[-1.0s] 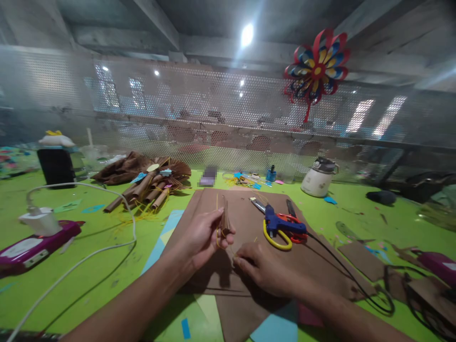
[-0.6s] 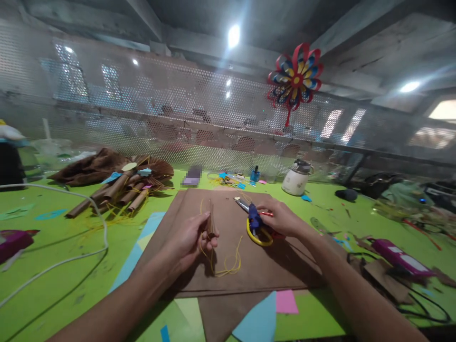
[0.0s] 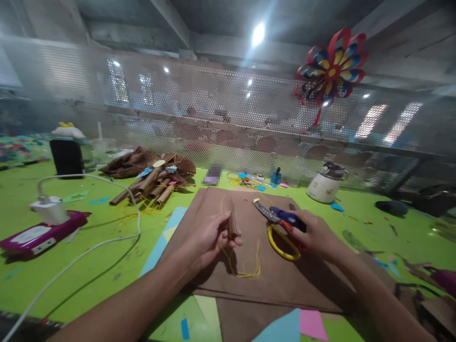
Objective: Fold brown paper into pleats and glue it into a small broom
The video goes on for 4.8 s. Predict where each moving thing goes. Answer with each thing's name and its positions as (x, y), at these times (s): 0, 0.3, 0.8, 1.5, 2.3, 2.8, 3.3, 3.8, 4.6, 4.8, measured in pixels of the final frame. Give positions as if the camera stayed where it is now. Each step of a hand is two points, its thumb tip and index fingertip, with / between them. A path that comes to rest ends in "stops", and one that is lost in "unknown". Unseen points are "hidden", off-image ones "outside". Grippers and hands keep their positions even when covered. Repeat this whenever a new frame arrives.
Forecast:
pleated brown paper: (232, 221) (236, 227) (241, 234) (244, 236) stops
blue hot glue gun: (288, 219) (295, 209) (281, 232) (283, 226) (283, 233) (285, 227) (285, 227) (283, 231) (282, 236) (283, 232)
left hand: (232, 215)/(236, 223) (234, 219)/(240, 226) (242, 226)/(250, 235) (245, 230)/(249, 242) (245, 231)/(249, 241) (244, 229)/(247, 241) (244, 231)/(248, 242) (244, 231)/(249, 242) (244, 233)/(250, 246) (245, 232)/(250, 246)
right hand: (290, 226)/(284, 218) (295, 221)/(286, 224) (286, 242)/(283, 250) (287, 236)/(287, 246) (289, 241)/(289, 249) (289, 236)/(292, 248) (289, 235)/(293, 249) (289, 239)/(295, 253) (288, 244)/(295, 259) (289, 240)/(294, 255)

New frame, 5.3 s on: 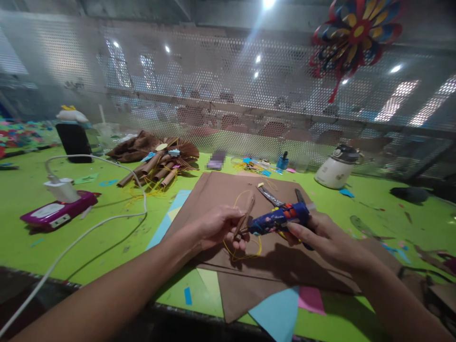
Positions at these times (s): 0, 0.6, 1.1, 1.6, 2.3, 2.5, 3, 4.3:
blue hot glue gun: (281, 219) (277, 221) (280, 217) (282, 213) (279, 220) (278, 222) (293, 198) (292, 207)
yellow string: (242, 257) (243, 257) (242, 257) (243, 256) (242, 256) (242, 257) (247, 254) (232, 246)
left hand: (246, 214)/(250, 227) (245, 214)/(248, 226) (246, 214)/(249, 227) (245, 214)/(249, 225) (244, 212)/(249, 225) (243, 212)/(247, 220) (245, 210)/(244, 221) (247, 206)/(244, 209)

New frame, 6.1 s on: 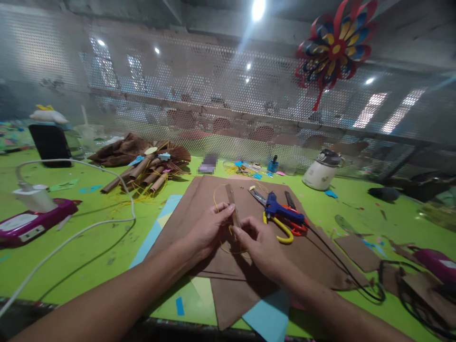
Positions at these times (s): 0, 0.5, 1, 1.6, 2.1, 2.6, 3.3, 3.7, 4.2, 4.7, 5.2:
pleated brown paper: (234, 211) (233, 212) (240, 218) (237, 221) (229, 220) (231, 225) (224, 216) (229, 226) (234, 238) (243, 234) (255, 216)
yellow string: (225, 247) (225, 246) (230, 252) (230, 253) (243, 248) (250, 245) (245, 243) (248, 246) (255, 244) (222, 236) (251, 247)
left hand: (238, 208)/(234, 213) (236, 208)/(234, 209) (244, 215)/(239, 216) (243, 214)/(238, 217) (230, 202)/(232, 205) (233, 207)/(236, 216) (227, 198)/(233, 202) (237, 211)/(244, 217) (243, 218)/(252, 228) (243, 214)/(243, 223) (256, 233)/(259, 214)
right hand: (235, 227)/(237, 236) (237, 228)/(235, 236) (241, 219)/(244, 234) (241, 226)/(242, 238) (251, 222)/(244, 224) (262, 202)/(264, 217) (273, 197)/(272, 206) (264, 201)/(255, 208) (261, 211)/(255, 211) (264, 208)/(263, 210) (270, 201)/(271, 203)

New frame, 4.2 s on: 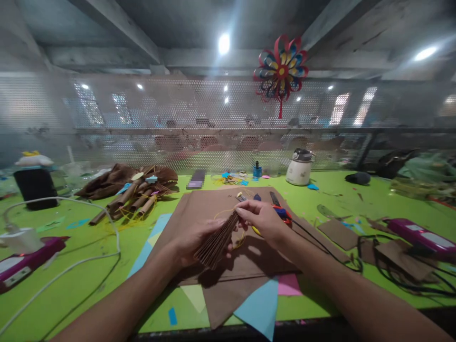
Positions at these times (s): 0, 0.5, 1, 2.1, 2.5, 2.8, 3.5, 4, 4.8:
pleated brown paper: (217, 240) (226, 235) (235, 217) (236, 188) (225, 196) (227, 201) (228, 201) (227, 204) (226, 209)
yellow string: (239, 242) (207, 241) (232, 245) (217, 240) (212, 243) (214, 241) (215, 238) (214, 241) (212, 241)
left hand: (224, 221)/(235, 229) (223, 216)/(226, 226) (234, 230)/(237, 214) (204, 181)/(201, 174) (240, 201)/(247, 207) (234, 203)/(242, 206) (233, 204)/(239, 205) (230, 210)/(237, 205) (229, 214)/(236, 205)
right hand: (236, 210)/(235, 212) (241, 208)/(243, 210) (247, 201)/(250, 204) (243, 199)/(244, 205) (235, 215)/(235, 215) (232, 220)/(232, 217) (230, 218)/(232, 219) (229, 222)/(233, 221) (229, 221)/(225, 221)

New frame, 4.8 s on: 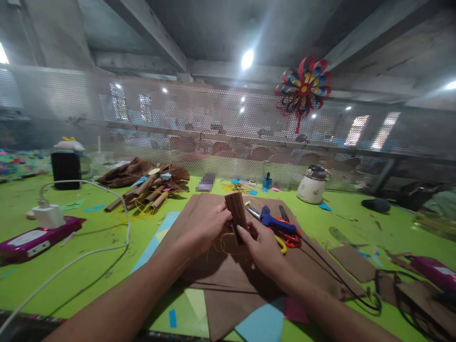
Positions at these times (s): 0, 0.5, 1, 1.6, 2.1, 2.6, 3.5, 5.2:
pleated brown paper: (238, 215) (239, 215) (237, 219) (237, 222) (238, 220) (234, 222) (235, 223) (219, 211)
yellow string: (221, 245) (222, 248) (222, 247) (218, 245) (217, 246) (220, 246) (222, 246) (232, 293)
left hand: (241, 220)/(248, 213) (237, 220)/(240, 217) (242, 217)/(243, 219) (237, 217)/(234, 220) (240, 216)/(234, 217) (241, 217)/(231, 218) (238, 219)/(244, 221) (222, 211)/(226, 212)
right hand: (239, 228)/(235, 227) (237, 232)/(233, 230) (239, 229)/(230, 230) (239, 230)/(238, 241) (241, 227)/(236, 239) (236, 231)/(234, 242) (236, 231)/(235, 242) (249, 183)/(252, 181)

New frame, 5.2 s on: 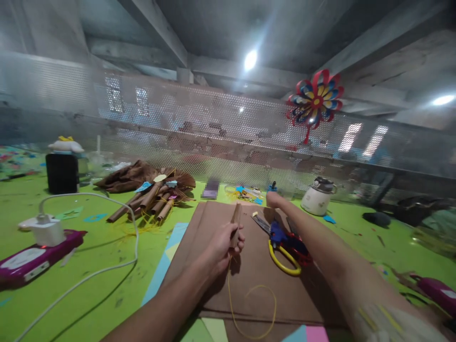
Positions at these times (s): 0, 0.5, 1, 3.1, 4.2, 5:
pleated brown paper: (235, 226) (243, 238) (243, 239) (244, 219) (235, 223) (240, 229)
blue hot glue gun: (284, 238) (284, 238) (284, 238) (284, 238) (285, 234) (285, 219)
yellow string: (248, 314) (252, 316) (236, 292) (238, 301) (241, 301) (245, 304)
left hand: (238, 226)/(242, 227) (246, 237)/(250, 242) (250, 240)/(253, 242) (247, 221)/(252, 225) (239, 223)/(241, 228) (245, 233)/(248, 230)
right hand: (259, 193)/(261, 190) (247, 192)/(250, 194) (237, 287)/(230, 288) (250, 264)/(250, 273) (293, 231)/(294, 236) (291, 224)/(285, 235)

